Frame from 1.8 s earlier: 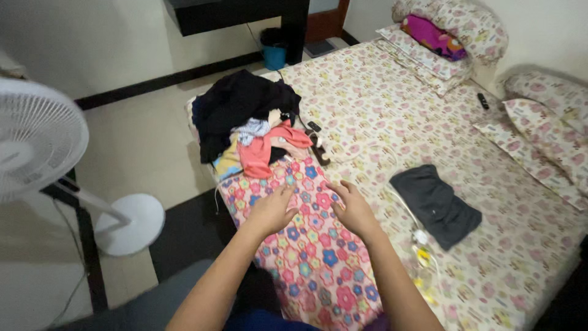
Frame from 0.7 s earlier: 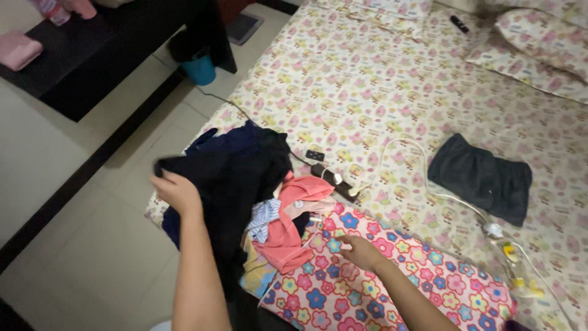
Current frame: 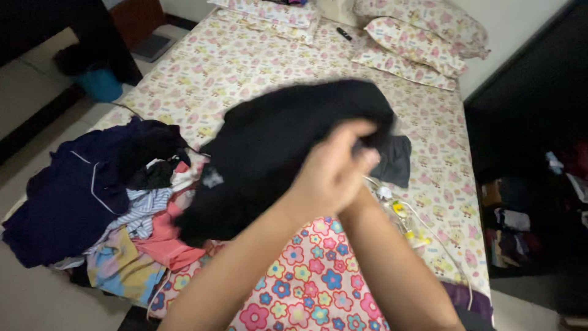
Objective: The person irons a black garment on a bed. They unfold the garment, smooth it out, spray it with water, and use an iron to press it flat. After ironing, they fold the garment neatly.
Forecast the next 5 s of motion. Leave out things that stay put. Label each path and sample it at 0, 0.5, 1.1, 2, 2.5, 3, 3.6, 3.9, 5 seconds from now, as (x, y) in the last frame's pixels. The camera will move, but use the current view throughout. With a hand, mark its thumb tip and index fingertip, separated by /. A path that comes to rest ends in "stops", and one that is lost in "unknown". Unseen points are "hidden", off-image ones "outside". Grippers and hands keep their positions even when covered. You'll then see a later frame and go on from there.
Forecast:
black T-shirt: (262, 161) (342, 259) outside outside (297, 243) outside outside outside outside
black garment: (308, 120) (391, 244) (467, 204) (310, 260) (442, 300) outside (25, 205) (64, 195) outside
left hand: (369, 156)/(365, 128) (303, 261)/(299, 242) (321, 248)/(307, 217) (241, 176)/(254, 174) (231, 239)/(232, 245) (309, 305)/(296, 241) (118, 177)/(75, 146) (117, 219)/(102, 189) (266, 205)/(275, 202)
right hand: (301, 156)/(329, 124) (405, 196)/(411, 174) (500, 179)/(493, 160) (343, 283)/(347, 264) (506, 286)/(500, 268) (423, 251)/(400, 226) (256, 275)/(251, 255) (296, 262)/(296, 251) (315, 280)/(355, 264)

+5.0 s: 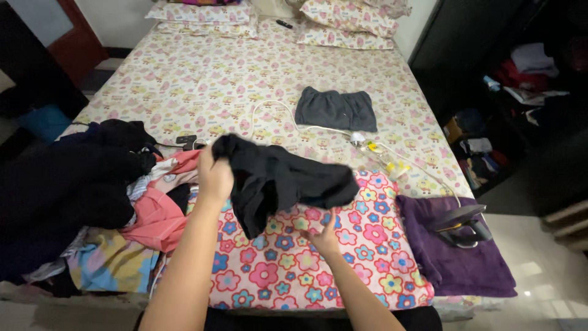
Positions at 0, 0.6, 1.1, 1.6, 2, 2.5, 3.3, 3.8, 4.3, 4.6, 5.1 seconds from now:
black T-shirt: (280, 179) (317, 224) (370, 166) (348, 210) (333, 222) (333, 231) (314, 209) (323, 87) (314, 189) (302, 215) (303, 218)
left hand: (227, 153)/(235, 149) (241, 83)/(253, 60) (204, 44)/(194, 36) (300, 202)/(297, 185) (317, 190)/(324, 187) (320, 214)/(314, 179) (261, 172)/(275, 142) (195, 17)/(199, 15) (212, 190)/(220, 175) (230, 257)/(233, 233) (292, 273)/(276, 245)
right hand: (301, 232)/(332, 206) (319, 219)/(323, 178) (441, 170)/(445, 159) (363, 173)/(357, 163) (338, 194)/(339, 169) (347, 187)/(343, 183) (383, 202)/(379, 195) (416, 45)/(426, 29) (403, 203)/(388, 185) (372, 246)/(375, 243) (309, 284)/(321, 256)

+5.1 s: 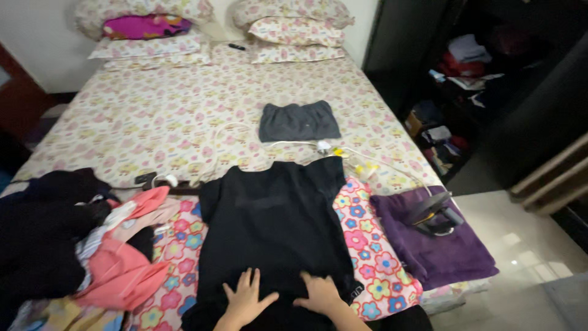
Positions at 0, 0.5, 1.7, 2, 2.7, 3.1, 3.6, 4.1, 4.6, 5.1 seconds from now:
black T-shirt: (274, 239) (290, 218) (286, 271) (269, 267) (282, 271) (254, 234) (266, 281) (264, 275) (261, 272) (259, 254)
left hand: (275, 296)/(255, 269) (288, 243)/(285, 232) (261, 251)/(257, 218) (244, 191)/(252, 164) (282, 263)/(281, 248) (141, 183)/(157, 181) (221, 199)/(237, 204) (235, 205)/(250, 205) (217, 205)/(242, 210) (156, 177)/(163, 188)
right hand: (295, 304)/(303, 271) (297, 250)/(299, 222) (313, 228)/(305, 214) (301, 280)/(291, 271) (293, 263)/(281, 226) (364, 212)/(351, 197) (311, 214)/(306, 208) (287, 207)/(270, 213) (293, 218)/(273, 221) (357, 171)/(354, 165)

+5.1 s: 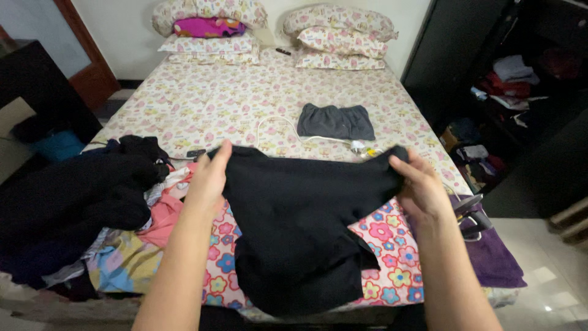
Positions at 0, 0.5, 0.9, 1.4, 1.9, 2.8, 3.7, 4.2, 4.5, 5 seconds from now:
black T-shirt: (299, 221) (290, 217) (301, 227) (294, 207) (286, 194) (294, 228) (304, 235) (309, 230) (309, 224) (318, 224)
left hand: (224, 144)/(224, 157) (232, 165)/(238, 160) (255, 167)/(261, 169) (305, 139)/(298, 101) (241, 157)/(208, 138) (258, 214)/(264, 210) (308, 245)/(320, 246) (280, 217)/(285, 207) (275, 201)/(275, 201) (273, 193)/(268, 199)
right hand: (393, 160)/(391, 155) (396, 146)/(402, 134) (406, 133)/(407, 116) (292, 211)/(326, 185) (368, 167)/(373, 154) (325, 245)/(329, 227) (306, 239)/(300, 232) (300, 248)/(289, 250) (371, 217)/(357, 211) (402, 199)/(401, 196)

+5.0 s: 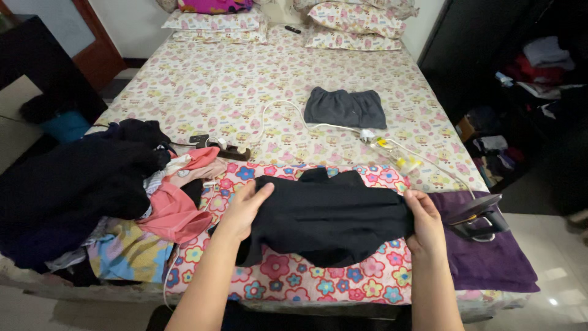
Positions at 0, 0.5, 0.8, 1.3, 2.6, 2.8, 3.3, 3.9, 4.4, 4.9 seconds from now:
black T-shirt: (317, 219) (305, 218) (311, 215) (310, 220) (277, 240) (275, 239) (274, 236) (226, 189) (293, 179) (330, 207)
left hand: (270, 186)/(265, 192) (240, 183)/(243, 180) (258, 203)/(251, 183) (243, 197)/(237, 178) (246, 180)/(246, 182) (241, 179)/(237, 181) (221, 174)/(222, 177) (56, 74)/(69, 98) (88, 126)/(89, 135) (341, 178)/(321, 150)
right hand: (409, 194)/(408, 191) (392, 200)/(394, 195) (413, 195)/(419, 186) (414, 177)/(416, 169) (307, 251)/(312, 241) (307, 234)/(315, 231) (310, 212)/(313, 179) (395, 172)/(387, 169) (488, 89)/(492, 78) (341, 127)/(333, 90)

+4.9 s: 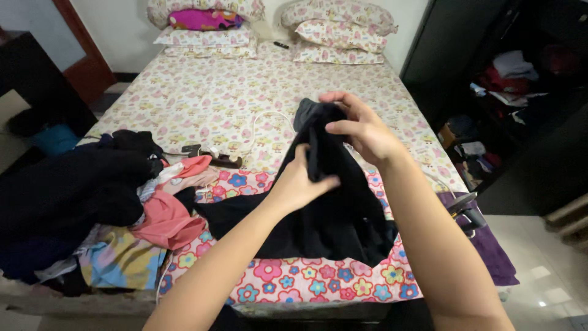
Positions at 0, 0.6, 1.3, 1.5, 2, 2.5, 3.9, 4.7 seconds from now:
black T-shirt: (322, 207) (294, 177) (293, 127) (306, 107) (337, 81) (349, 98) (343, 92) (349, 83)
left hand: (331, 180)/(312, 155) (272, 100)/(269, 88) (179, 44)/(182, 27) outside outside outside outside outside
right hand: (330, 131)/(322, 98) (331, 214)/(340, 190) (455, 82)/(445, 81) (485, 23)/(469, 8) outside outside outside/(540, 2) outside

